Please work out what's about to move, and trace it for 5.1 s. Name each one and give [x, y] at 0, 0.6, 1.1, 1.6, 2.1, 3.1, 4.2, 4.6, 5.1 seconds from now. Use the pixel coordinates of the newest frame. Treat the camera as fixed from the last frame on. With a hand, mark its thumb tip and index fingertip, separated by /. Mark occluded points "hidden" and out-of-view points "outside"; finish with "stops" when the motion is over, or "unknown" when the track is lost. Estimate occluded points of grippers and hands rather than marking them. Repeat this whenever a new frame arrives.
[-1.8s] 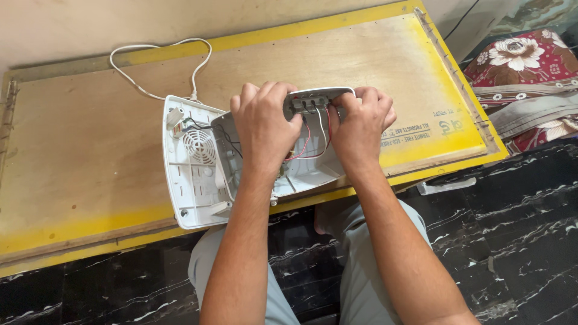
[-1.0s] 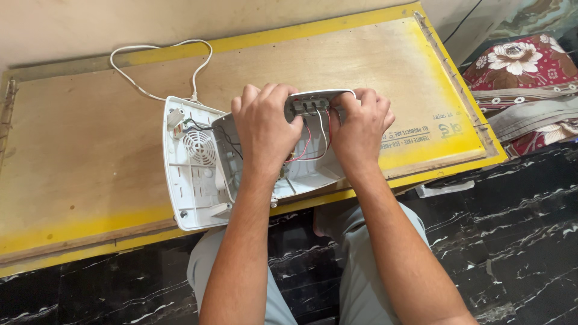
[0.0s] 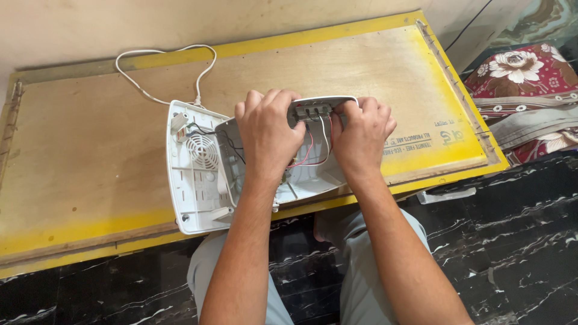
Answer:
right hand: [334, 118]/[338, 110] [334, 118]/[338, 109] [335, 117]/[339, 109] [336, 117]/[340, 109] [336, 118]/[340, 109] [335, 119]/[343, 110] [334, 117]/[338, 110] [335, 116]/[338, 109] [387, 93]/[387, 91]

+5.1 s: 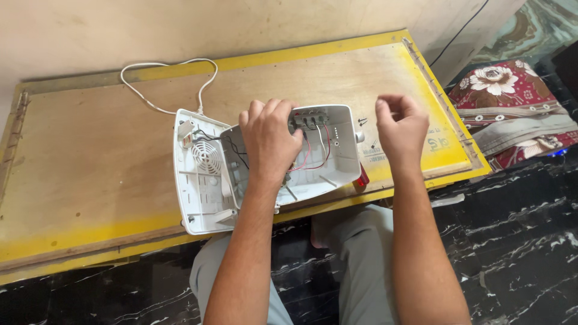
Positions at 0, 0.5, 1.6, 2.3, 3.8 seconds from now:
left hand: [297, 128]/[295, 110] [294, 129]/[293, 108] [287, 112]/[283, 93] [295, 116]/[294, 108] [298, 117]/[293, 115]
right hand: [377, 102]/[376, 101] [365, 153]/[361, 147] [361, 154]/[356, 148] [375, 104]/[380, 107] [370, 90]/[369, 97]

